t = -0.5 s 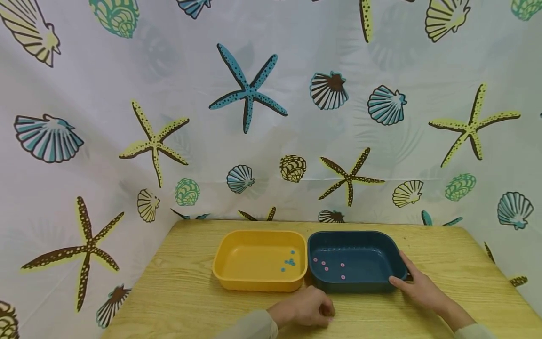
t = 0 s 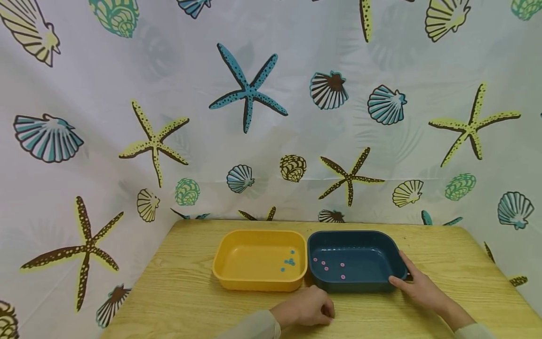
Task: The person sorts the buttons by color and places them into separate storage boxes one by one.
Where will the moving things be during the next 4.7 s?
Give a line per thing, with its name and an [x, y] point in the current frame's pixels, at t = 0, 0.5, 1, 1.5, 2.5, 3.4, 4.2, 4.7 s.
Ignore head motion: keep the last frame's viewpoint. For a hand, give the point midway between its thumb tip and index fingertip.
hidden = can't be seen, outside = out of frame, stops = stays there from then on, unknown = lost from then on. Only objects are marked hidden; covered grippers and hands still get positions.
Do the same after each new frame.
small pink button: [331, 319] [331, 319] hidden hidden [325, 278] [328, 254] [328, 248] [325, 245]
left hand: [312, 306] [312, 305] [311, 305] [307, 298] [306, 268] [310, 245] [308, 240] [308, 237]

